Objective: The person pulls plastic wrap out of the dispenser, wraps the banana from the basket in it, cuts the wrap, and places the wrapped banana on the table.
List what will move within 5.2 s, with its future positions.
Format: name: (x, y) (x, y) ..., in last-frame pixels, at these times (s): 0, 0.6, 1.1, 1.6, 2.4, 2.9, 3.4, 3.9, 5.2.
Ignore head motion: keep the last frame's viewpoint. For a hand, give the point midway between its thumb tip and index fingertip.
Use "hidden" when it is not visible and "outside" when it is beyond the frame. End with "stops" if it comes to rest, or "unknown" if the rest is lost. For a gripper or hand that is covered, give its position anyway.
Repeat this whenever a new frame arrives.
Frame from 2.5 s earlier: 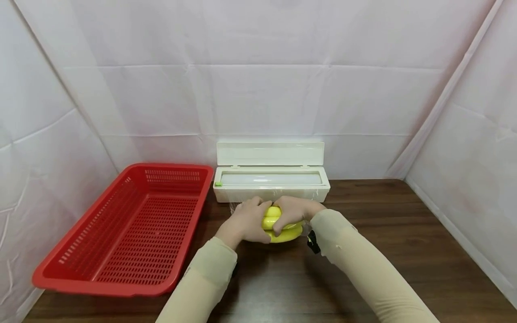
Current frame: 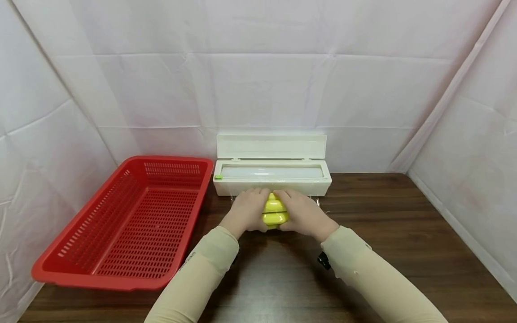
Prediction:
bunch of yellow bananas: (274, 212) (273, 214) (272, 217) (272, 217) (276, 213) (277, 211) (276, 208) (276, 206) (276, 201)
right hand: (278, 208) (275, 208) (273, 212) (274, 213) (279, 210) (279, 207) (275, 199) (277, 200) (282, 198)

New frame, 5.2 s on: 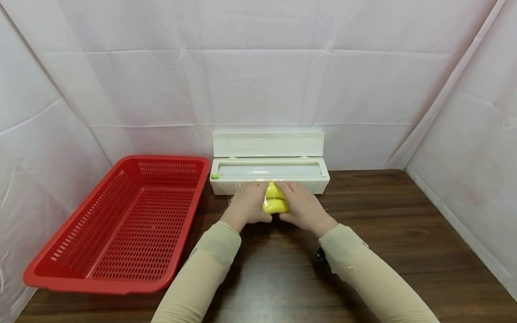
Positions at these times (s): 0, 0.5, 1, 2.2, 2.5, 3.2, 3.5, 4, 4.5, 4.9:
bunch of yellow bananas: (274, 200) (274, 200) (274, 199) (275, 205) (275, 212) (275, 223) (276, 226) (277, 228) (277, 225) (276, 223)
clear plastic wrap sheet: (271, 180) (271, 180) (272, 180) (272, 184) (272, 187) (272, 192) stops
left hand: (271, 200) (271, 204) (270, 195) (266, 208) (266, 211) (266, 220) (266, 222) (267, 223) (271, 219) (271, 218)
right hand: (279, 197) (279, 197) (279, 196) (280, 202) (281, 205) (281, 217) (282, 220) (282, 221) (281, 215) (283, 215)

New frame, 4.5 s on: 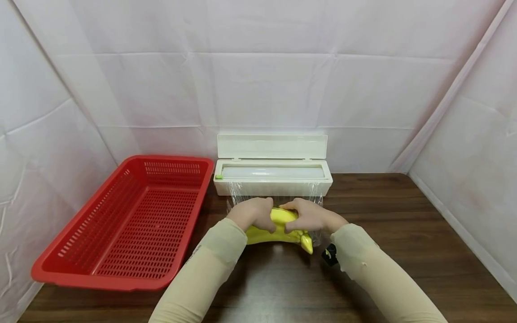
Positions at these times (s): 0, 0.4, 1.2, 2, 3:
left hand: (273, 220) (273, 219) (271, 211) (272, 209) unknown

